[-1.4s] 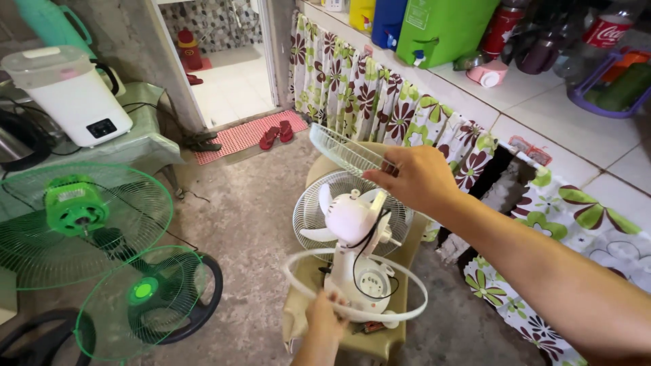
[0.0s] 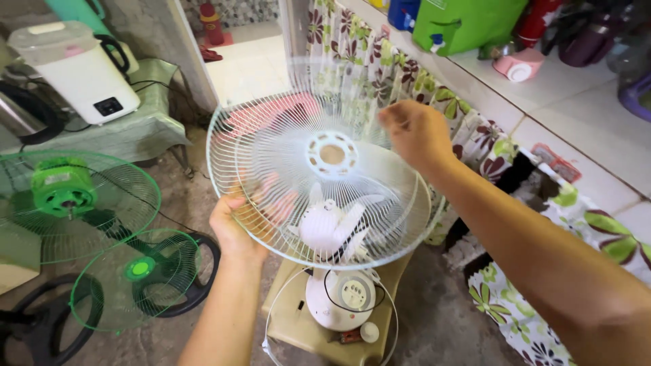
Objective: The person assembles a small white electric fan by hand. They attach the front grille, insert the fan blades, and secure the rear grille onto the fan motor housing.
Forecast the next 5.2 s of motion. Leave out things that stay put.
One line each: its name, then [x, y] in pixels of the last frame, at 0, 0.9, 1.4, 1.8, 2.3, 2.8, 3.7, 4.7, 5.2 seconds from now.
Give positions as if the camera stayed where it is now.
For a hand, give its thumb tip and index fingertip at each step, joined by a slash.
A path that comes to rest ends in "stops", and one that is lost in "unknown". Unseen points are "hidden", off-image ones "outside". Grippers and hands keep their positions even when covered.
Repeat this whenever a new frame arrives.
white rear fan grille with open hub: [332, 156] [241, 168] [229, 161] [217, 149] [221, 143] [299, 132] [273, 168] [60, 285] outside
white front grille with fan blade: [341, 222] [338, 227] [349, 198] [378, 159] [445, 125] [478, 57] [277, 154] [42, 282] outside
left hand: [238, 196]/[249, 167] [180, 251]/[167, 226] [173, 248]/[163, 224] [165, 239]/[170, 215] [206, 209]/[187, 206] [271, 185]/[282, 175] [192, 228]/[219, 200] outside outside
right hand: [386, 114]/[386, 116] [373, 193]/[370, 189] [391, 148]/[387, 145] [442, 105]/[440, 100] [553, 65]/[557, 62] [612, 46]/[619, 45] [380, 107]/[389, 114] [194, 209]/[181, 208] [119, 212]/[109, 211]

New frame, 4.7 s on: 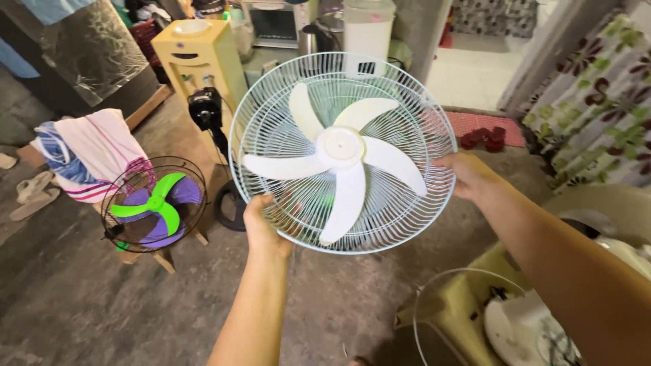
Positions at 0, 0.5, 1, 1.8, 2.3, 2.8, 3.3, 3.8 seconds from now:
white rear fan grille with open hub: [341, 158] [299, 142] [241, 120] [197, 115] [230, 166] [208, 180] [207, 186] [213, 191]
white front grille with fan blade: [342, 148] [299, 134] [236, 112] [196, 110] [229, 162] [209, 177] [207, 183] [213, 190]
left hand: [267, 198]/[281, 189] [240, 193]/[243, 186] [191, 177]/[185, 166] [171, 169]/[164, 163] [192, 199]/[189, 198] [165, 197]/[166, 199] [164, 187]/[152, 191] [169, 189]/[160, 189]
right hand: [434, 161]/[421, 154] [382, 134]/[374, 130] [262, 104]/[259, 64] [263, 101]/[281, 82] [277, 169]/[284, 159] [249, 185]/[256, 178] [252, 180]/[262, 181] [254, 192]/[267, 194]

